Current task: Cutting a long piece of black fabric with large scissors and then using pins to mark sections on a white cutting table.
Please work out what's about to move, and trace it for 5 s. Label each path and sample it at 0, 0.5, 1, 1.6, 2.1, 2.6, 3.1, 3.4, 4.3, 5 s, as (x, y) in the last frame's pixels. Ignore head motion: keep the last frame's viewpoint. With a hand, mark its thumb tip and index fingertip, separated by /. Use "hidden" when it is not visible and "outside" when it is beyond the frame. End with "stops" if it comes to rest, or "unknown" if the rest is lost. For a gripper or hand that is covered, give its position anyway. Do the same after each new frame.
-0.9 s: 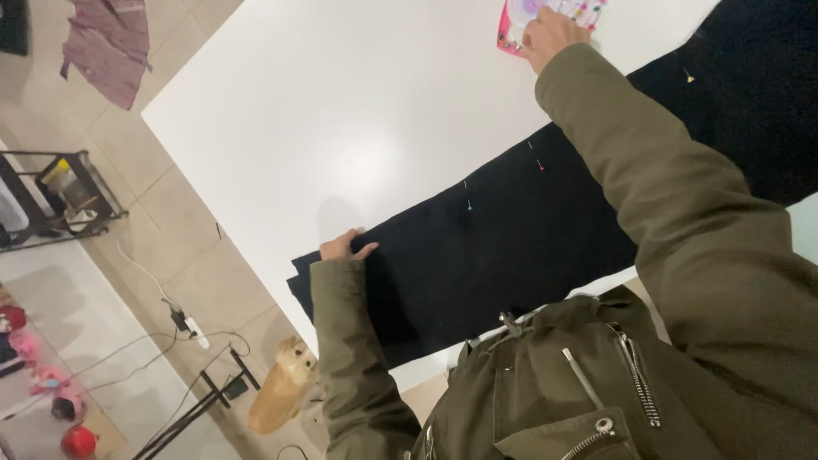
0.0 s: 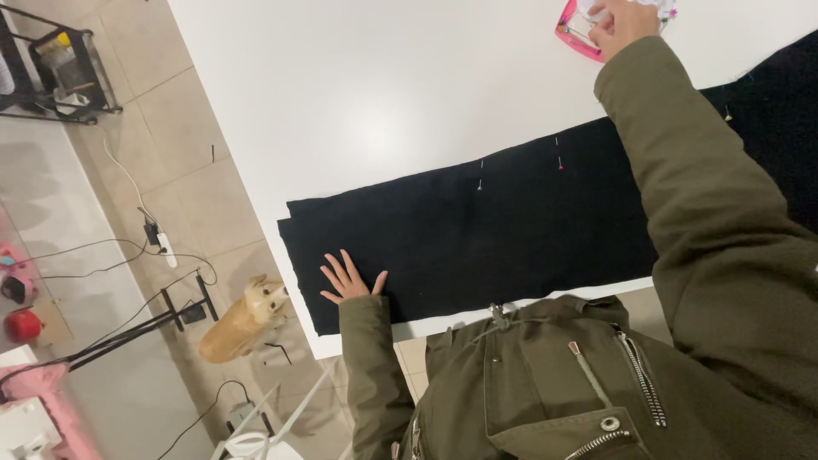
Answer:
long black fabric: (550, 215) (550, 215) (486, 233) (450, 245) (463, 251) (482, 240) (482, 240) (482, 240) (454, 244) (451, 236)
sewing pin: hidden (594, 142) (565, 179) hidden hidden (573, 230) (532, 206) (532, 217) (394, 183) (385, 178)
left hand: (389, 271)/(343, 250) (354, 275)/(332, 253) (299, 245)/(284, 223) (271, 228)/(268, 220) (344, 289)/(329, 254) (376, 326)/(374, 282) (458, 280)/(457, 245) (329, 275)/(304, 252) (309, 217)/(298, 203) (296, 207)/(288, 202)
right hand: (592, 28)/(595, 16) (610, 131)/(616, 133) (583, 192)/(584, 192) (416, 306)/(415, 303) (570, 239)/(571, 239) (582, 234)/(582, 236) (539, 214)/(542, 214) (540, 222)/(544, 198) (407, 182)/(406, 178) (396, 180)/(395, 179)

